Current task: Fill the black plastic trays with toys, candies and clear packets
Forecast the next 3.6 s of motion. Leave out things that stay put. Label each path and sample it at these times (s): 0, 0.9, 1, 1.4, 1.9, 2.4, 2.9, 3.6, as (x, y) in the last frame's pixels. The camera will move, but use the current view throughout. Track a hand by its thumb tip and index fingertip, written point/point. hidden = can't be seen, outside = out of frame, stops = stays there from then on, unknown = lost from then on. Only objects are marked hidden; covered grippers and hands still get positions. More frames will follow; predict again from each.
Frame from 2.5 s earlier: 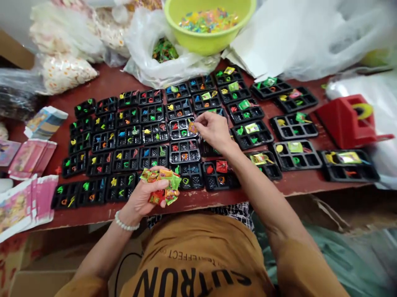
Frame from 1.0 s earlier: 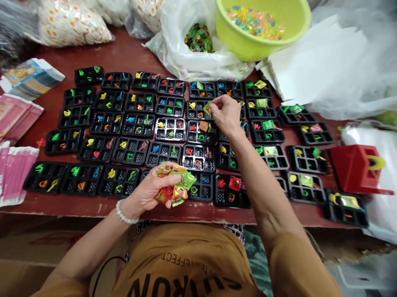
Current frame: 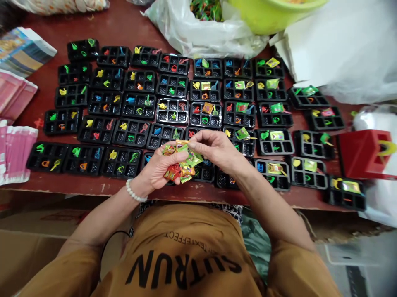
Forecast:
bunch of colorful candy packets: (181, 163) (172, 156) (176, 156) (167, 157) (169, 165) (114, 153) (135, 154) (123, 148)
green candy packet: hidden hidden hidden (202, 150) (198, 160) stops
green candy packet: hidden hidden hidden hidden hidden (168, 155) (161, 155) (150, 156)
left hand: (190, 152)/(185, 144) (179, 146)/(170, 142) (183, 147)/(175, 143) (175, 150)/(167, 145) (178, 159)/(171, 152) (118, 145)/(110, 138) (137, 147)/(134, 139) (129, 139)/(126, 134)
right hand: (186, 144)/(190, 147) (202, 126)/(202, 130) (191, 135)/(191, 137) (201, 143)/(203, 141) (191, 147)/(191, 146) (168, 151)/(170, 148) (146, 145)/(149, 143) (170, 121)/(173, 124)

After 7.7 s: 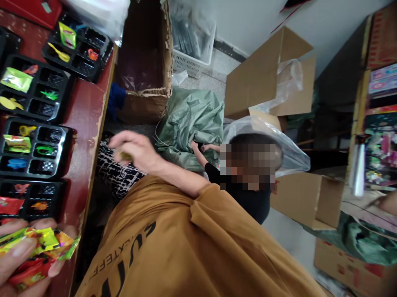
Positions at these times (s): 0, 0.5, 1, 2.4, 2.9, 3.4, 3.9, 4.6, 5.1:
bunch of colorful candy packets: hidden hidden (13, 265) outside outside outside outside outside outside
yellow candy packet: (126, 155) (144, 150) (155, 147) outside outside stops

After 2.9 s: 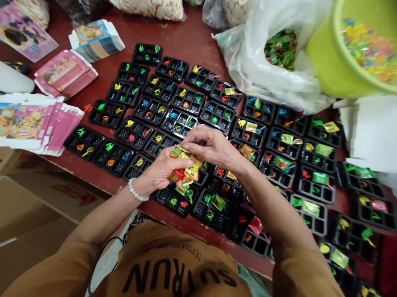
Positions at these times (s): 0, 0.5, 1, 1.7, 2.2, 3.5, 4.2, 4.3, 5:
bunch of colorful candy packets: (185, 169) (183, 164) (187, 153) (181, 154) (174, 148) (93, 168) (107, 166) (107, 166) (118, 159)
yellow candy packet: hidden (224, 113) (195, 137) (194, 139) (225, 113) (217, 110) stops
dark green candy packet: hidden hidden hidden hidden (183, 133) (151, 165) (144, 166) (143, 166) (134, 168)
left hand: (198, 163)/(192, 156) (194, 154)/(195, 148) (198, 141)/(192, 139) (190, 136)/(188, 139) (181, 134)/(176, 137) (93, 154)/(87, 154) (107, 152)/(103, 150) (106, 151)/(103, 149) (116, 144)/(120, 143)
right hand: (183, 146)/(181, 148) (230, 111)/(228, 115) (193, 135)/(193, 130) (194, 133)/(195, 129) (229, 111)/(227, 106) (152, 164)/(153, 161) (114, 173)/(100, 175) (115, 176)/(100, 180) (163, 137)/(168, 131)

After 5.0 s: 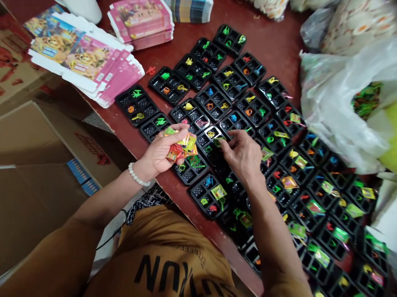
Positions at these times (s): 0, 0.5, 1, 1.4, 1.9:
bunch of colorful candy packets: (181, 144) (193, 158) (210, 146) (214, 153) (223, 150)
left hand: (190, 129)/(186, 128) (210, 141)/(200, 141) (224, 136)/(218, 132) (232, 139)/(220, 142) (236, 144)/(232, 138)
right hand: (221, 138)/(226, 134) (203, 149)/(207, 152) (254, 121)/(254, 126) (237, 134)/(233, 137) (251, 120)/(249, 125)

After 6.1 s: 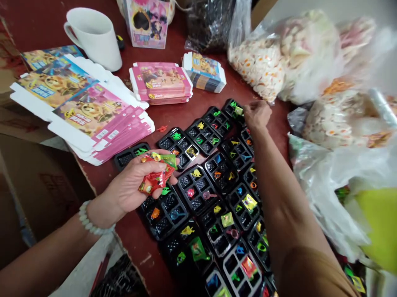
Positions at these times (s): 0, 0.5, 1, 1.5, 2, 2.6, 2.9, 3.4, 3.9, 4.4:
bunch of colorful candy packets: (158, 172) (166, 185) (169, 185) (178, 203) (184, 216) (186, 214) (177, 218) (161, 202) (164, 209) (157, 206)
green candy packet: hidden (179, 171) (226, 118) stops
yellow candy packet: hidden hidden hidden hidden (199, 224) (200, 218) (201, 204) (211, 138) (213, 156) (213, 156)
red candy packet: hidden hidden hidden hidden hidden hidden hidden (174, 198) (181, 213) (183, 199)
left hand: (170, 165)/(173, 155) (179, 178)/(174, 167) (182, 177)/(179, 167) (192, 202)/(187, 175) (201, 216)/(194, 199) (204, 216)/(197, 197) (195, 216)/(186, 196) (177, 204)/(173, 185) (181, 209)/(176, 189) (175, 203)/(170, 190)

